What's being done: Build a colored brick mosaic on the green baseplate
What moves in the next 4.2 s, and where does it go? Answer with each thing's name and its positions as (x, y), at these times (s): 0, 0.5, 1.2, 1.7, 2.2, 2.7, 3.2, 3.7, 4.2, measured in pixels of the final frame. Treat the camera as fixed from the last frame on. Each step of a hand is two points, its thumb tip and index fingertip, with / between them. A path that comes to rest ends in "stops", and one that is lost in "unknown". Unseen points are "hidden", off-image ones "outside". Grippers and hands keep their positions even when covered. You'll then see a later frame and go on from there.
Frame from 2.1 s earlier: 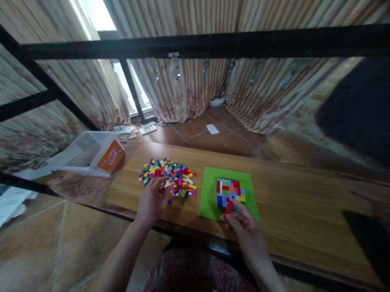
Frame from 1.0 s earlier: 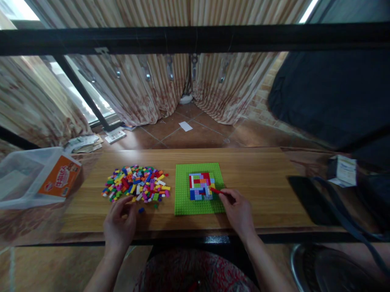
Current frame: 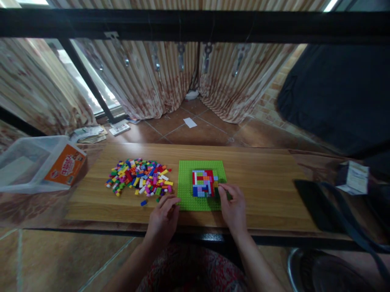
white brick: hidden hidden hidden hidden hidden (157, 192) (201, 190) (205, 188) (207, 187)
left hand: (177, 205)/(181, 202) (176, 206)/(181, 203) (158, 208)/(163, 205) (140, 203)/(142, 197) (142, 194)/(145, 192) (155, 196)/(157, 195) (196, 192)/(201, 193) (200, 189)/(204, 193) (203, 190)/(206, 192)
right hand: (221, 188)/(218, 186) (213, 183)/(221, 177) (226, 182)/(225, 176) (224, 186)/(224, 180) (222, 187)/(223, 183) (221, 187)/(221, 181) (222, 187)/(220, 183) stops

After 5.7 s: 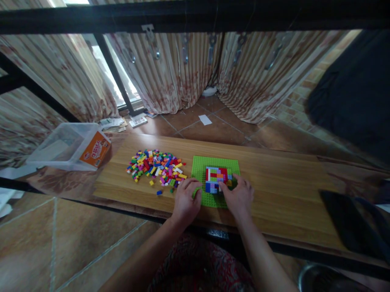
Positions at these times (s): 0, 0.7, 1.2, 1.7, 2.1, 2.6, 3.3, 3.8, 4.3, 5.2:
wide blue brick: hidden hidden hidden hidden hidden hidden (187, 176) (197, 191) (171, 191) (212, 198)
small red brick: hidden hidden hidden hidden hidden hidden (191, 177) (200, 193) (178, 188) (181, 185)
left hand: (199, 190)/(203, 187) (155, 202)/(158, 194) (159, 195)/(160, 195) (153, 176)/(154, 172) (162, 165)/(160, 161) (169, 166)/(167, 165) (186, 180)/(186, 181) (200, 197)/(198, 195) (172, 195)/(171, 191) (211, 201)/(208, 198)
right hand: (221, 181)/(233, 175) (230, 183)/(235, 177) (238, 195)/(240, 188) (239, 199)/(239, 195) (239, 199)/(238, 196) (239, 199)/(237, 196) (214, 194)/(211, 189) (200, 192)/(199, 190) (181, 190)/(177, 190) (213, 204)/(211, 192)

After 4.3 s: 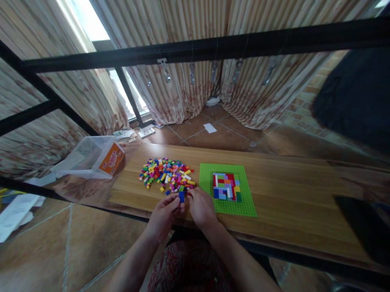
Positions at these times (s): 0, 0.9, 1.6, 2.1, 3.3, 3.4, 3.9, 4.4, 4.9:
wide blue brick: (182, 196) (221, 203) (238, 190) stops
left hand: (183, 199)/(181, 196) (220, 205)/(218, 203) (216, 207)/(216, 206) (215, 207)/(216, 207) (215, 208)/(216, 209) (215, 209)/(217, 209) (215, 210)/(217, 209) (193, 193)/(195, 193) (192, 183)/(192, 184)
right hand: (191, 196)/(187, 195) (222, 209)/(220, 197) (240, 194)/(237, 185) (239, 193)/(235, 186) (244, 186)/(244, 184) (242, 184)/(245, 183) (236, 185)/(240, 190) (242, 188)/(242, 191) (253, 189)/(248, 190)

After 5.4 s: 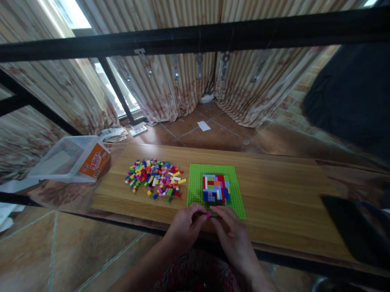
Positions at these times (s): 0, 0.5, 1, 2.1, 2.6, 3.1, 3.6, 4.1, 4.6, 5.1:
small magenta brick: (209, 215) (236, 201) (230, 190) (230, 191) stops
left hand: (206, 214)/(208, 217) (198, 211)/(200, 214) (197, 211)/(199, 214) (197, 212)/(199, 214) (185, 208)/(188, 211) (169, 204)/(171, 203) (170, 210)/(173, 209) (171, 210)/(175, 209) (170, 202)/(175, 198) (170, 201)/(174, 201)
right hand: (214, 218)/(209, 210) (236, 204)/(234, 202) (232, 193)/(231, 193) (230, 188)/(229, 193) (240, 192)/(235, 194) (197, 205)/(194, 203) (182, 191)/(178, 190) (179, 190)/(178, 190) (174, 199)/(176, 199) (175, 197)/(176, 197)

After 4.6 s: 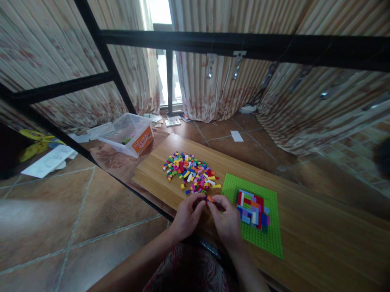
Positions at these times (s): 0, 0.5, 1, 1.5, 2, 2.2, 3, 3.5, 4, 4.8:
small blue brick: (188, 192) (188, 192) (188, 192) (188, 192) (188, 192) (187, 193) (222, 219) (276, 214) (267, 210) (270, 209)
left hand: (205, 202)/(208, 200) (204, 201)/(207, 202) (202, 202)/(205, 202) (202, 204)/(204, 208) (198, 205)/(202, 202) (190, 199)/(191, 194) (222, 221)/(224, 222) (232, 227)/(239, 225) (230, 225)/(236, 226) (231, 228)/(237, 228)
right hand: (209, 201)/(209, 201) (212, 200)/(209, 199) (211, 200)/(209, 196) (207, 206)/(203, 207) (213, 201)/(209, 198) (214, 204)/(210, 200) (226, 220)/(221, 218) (278, 217)/(274, 215) (270, 211)/(265, 209) (271, 211)/(268, 209)

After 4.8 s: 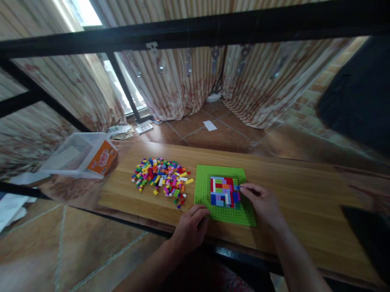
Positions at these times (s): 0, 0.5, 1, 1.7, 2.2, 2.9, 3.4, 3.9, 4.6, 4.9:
small blue brick: (238, 187) (178, 206) hidden hidden hidden hidden hidden hidden hidden hidden
small yellow brick: (155, 192) (155, 192) (154, 192) (220, 212) (238, 189) (236, 190) (237, 187) (235, 186) hidden hidden
left hand: (206, 219)/(212, 217) (160, 204)/(163, 200) (157, 196)/(158, 193) (207, 215)/(204, 221) (173, 203)/(172, 203) (174, 202)/(172, 203) (173, 202)/(172, 203) (174, 203)/(173, 204) (178, 209)/(176, 206) (176, 208)/(175, 207)
right hand: (239, 189)/(237, 188) (183, 203)/(180, 206) (185, 197)/(182, 196) (224, 214)/(220, 211) (240, 190)/(236, 190) (238, 190)/(233, 189) (238, 187)/(234, 185) (236, 187)/(233, 187) (252, 189)/(251, 187) (211, 198)/(207, 195)

